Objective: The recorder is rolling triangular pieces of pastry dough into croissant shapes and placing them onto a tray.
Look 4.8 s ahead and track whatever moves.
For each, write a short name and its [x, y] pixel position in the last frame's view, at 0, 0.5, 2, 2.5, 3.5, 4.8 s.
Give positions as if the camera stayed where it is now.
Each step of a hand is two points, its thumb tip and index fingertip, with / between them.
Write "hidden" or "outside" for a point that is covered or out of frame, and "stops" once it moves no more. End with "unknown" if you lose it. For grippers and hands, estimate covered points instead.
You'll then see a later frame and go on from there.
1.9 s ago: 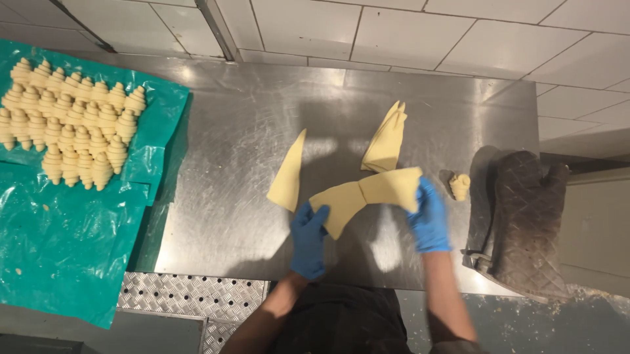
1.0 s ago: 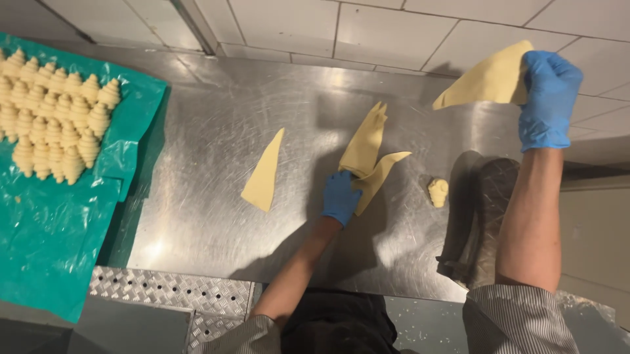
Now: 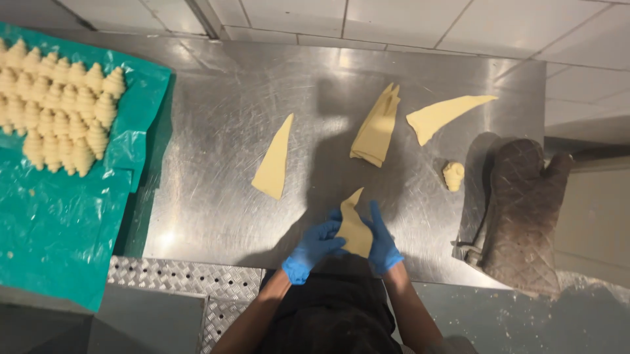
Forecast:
pastry dough triangle / croissant: [353, 228] [315, 224] [307, 177] [310, 168] [307, 169] [306, 178]
left hand: [343, 240]/[349, 229] [295, 245]/[301, 236] [327, 261]/[321, 222] [328, 260]/[322, 223] [314, 238]/[288, 199] [311, 275]/[299, 231]
right hand: [374, 206]/[341, 212] [323, 204]/[318, 200] [311, 115]/[305, 118] [318, 94]/[310, 98] [320, 192]/[323, 172] [297, 257]/[307, 232]

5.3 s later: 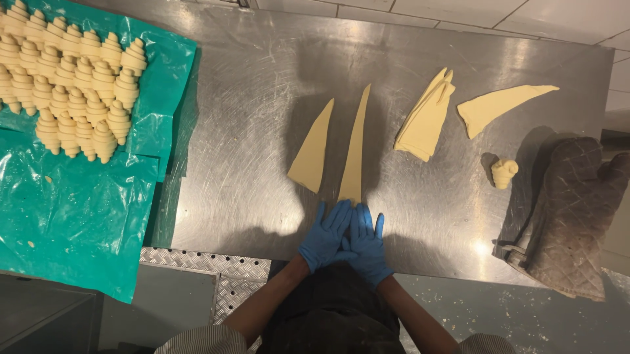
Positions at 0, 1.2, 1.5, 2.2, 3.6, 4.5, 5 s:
pastry dough triangle / croissant: [353, 167] [351, 173] [353, 178] [355, 169] [364, 194] [376, 204] [381, 206]
left hand: [357, 258]/[350, 207] [348, 214]/[349, 191] [341, 204]/[347, 192] [348, 195]/[356, 167] [357, 197]/[367, 183] [369, 212]/[379, 195] [372, 213]/[383, 195]
right hand: [337, 241]/[356, 210] [354, 215]/[356, 199] [353, 211]/[357, 193] [359, 189]/[361, 173] [373, 212]/[374, 171] [386, 217]/[388, 180] [394, 216]/[396, 187]

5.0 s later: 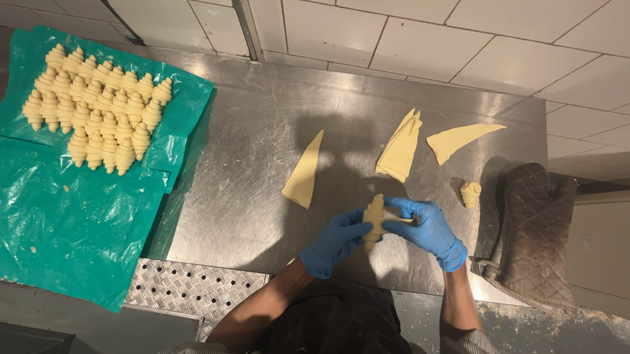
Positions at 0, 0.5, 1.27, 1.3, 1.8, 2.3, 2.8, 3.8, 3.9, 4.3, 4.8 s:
pastry dough triangle / croissant: [374, 220] [369, 218] [369, 216] [369, 215] [370, 213] [368, 214] [384, 214] [109, 173] [50, 160] [65, 151] [76, 144]
left hand: [366, 226]/[375, 211] [364, 223]/[377, 211] [364, 220]/[373, 207] [364, 220]/[372, 206] [362, 216]/[374, 207] [365, 223]/[374, 207] [374, 220]/[388, 204] [137, 179]/[122, 165] [86, 167]/[71, 150] [97, 163]/[82, 147] [84, 169]/[72, 151]
right hand: [386, 227]/[386, 202] [380, 224]/[388, 222] [384, 223]/[391, 220] [386, 224]/[393, 219] [385, 221]/[390, 218] [381, 222]/[386, 220] [398, 214]/[396, 212] [342, 178]/[340, 167] [336, 180]/[334, 171] [327, 181]/[327, 171] [361, 202]/[364, 193]

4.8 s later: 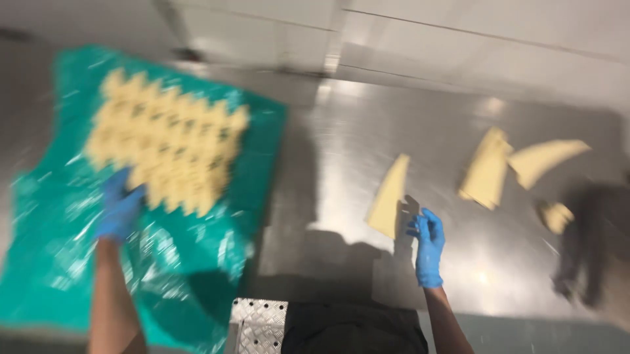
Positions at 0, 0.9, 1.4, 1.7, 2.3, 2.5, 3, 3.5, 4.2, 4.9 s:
pastry dough triangle / croissant: [543, 158] [568, 154] [484, 203] [428, 241] [431, 252] [427, 249] [423, 239] [420, 228] [424, 213] [423, 218]
left hand: [143, 188]/[131, 169] [422, 276]/[417, 262] [451, 238]/[453, 225] [409, 251]/[416, 241] [409, 270]/[418, 262] [406, 275]/[412, 266] [440, 300]/[430, 266] [441, 297]/[425, 257] stops
right hand: [424, 224]/[425, 214] [543, 157]/[543, 160] [491, 230]/[490, 216] [454, 250]/[439, 255] [437, 231]/[423, 227] [436, 226]/[421, 219] [425, 217]/[411, 212] [424, 187]/[411, 184] [435, 141]/[420, 144] [437, 124]/[425, 125]

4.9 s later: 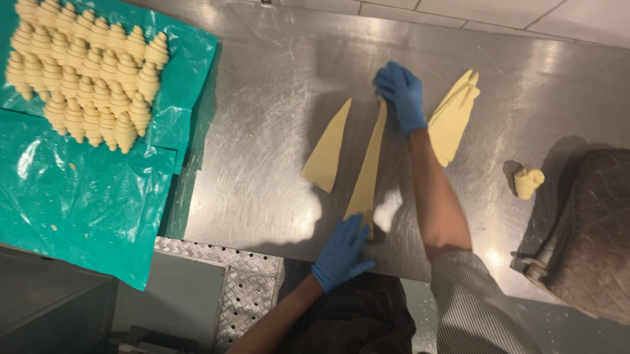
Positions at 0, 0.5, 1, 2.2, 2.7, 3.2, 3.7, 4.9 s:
pastry dough triangle / croissant: [367, 182] [363, 176] [361, 183] [361, 175] [359, 185] [359, 184] [365, 174] [377, 213]
left hand: [372, 264]/[363, 224] [353, 259]/[347, 220] [347, 275]/[339, 232] [358, 264]/[350, 215] [349, 222]/[351, 203] [348, 207]/[353, 195] [359, 206]/[371, 186] [368, 217]/[379, 201]
right hand: [393, 73]/[382, 73] [360, 246]/[374, 223] [354, 262]/[363, 238] [349, 241]/[355, 215] [357, 222]/[359, 211] [360, 211]/[363, 199] [365, 207]/[371, 193] [381, 228]/[382, 186]

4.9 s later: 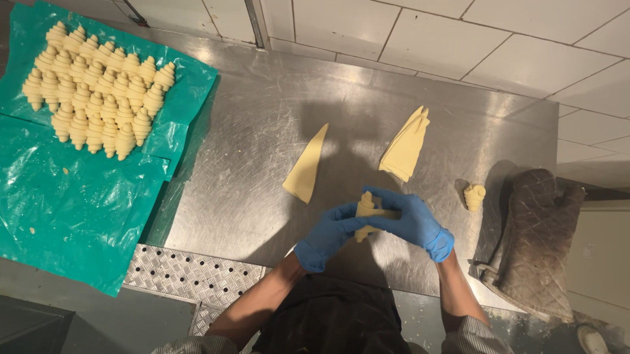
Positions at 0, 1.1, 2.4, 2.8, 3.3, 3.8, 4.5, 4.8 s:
pastry dough triangle / croissant: [366, 215] [376, 218] [377, 217] [381, 216] [376, 212] [307, 215] [62, 132] [54, 130]
left hand: [359, 218]/[367, 206] [368, 223]/[376, 209] [373, 224]/[382, 208] [373, 220]/[384, 207] [369, 219]/[379, 203] [293, 221]/[300, 207] [69, 142]/[52, 125] [59, 137]/[50, 119]
right hand: [372, 222]/[372, 188] [388, 225]/[395, 222] [391, 222]/[395, 223] [395, 218]/[397, 218] [391, 206]/[390, 209] [333, 209]/[328, 193] [309, 205]/[303, 196] [311, 210]/[316, 199]

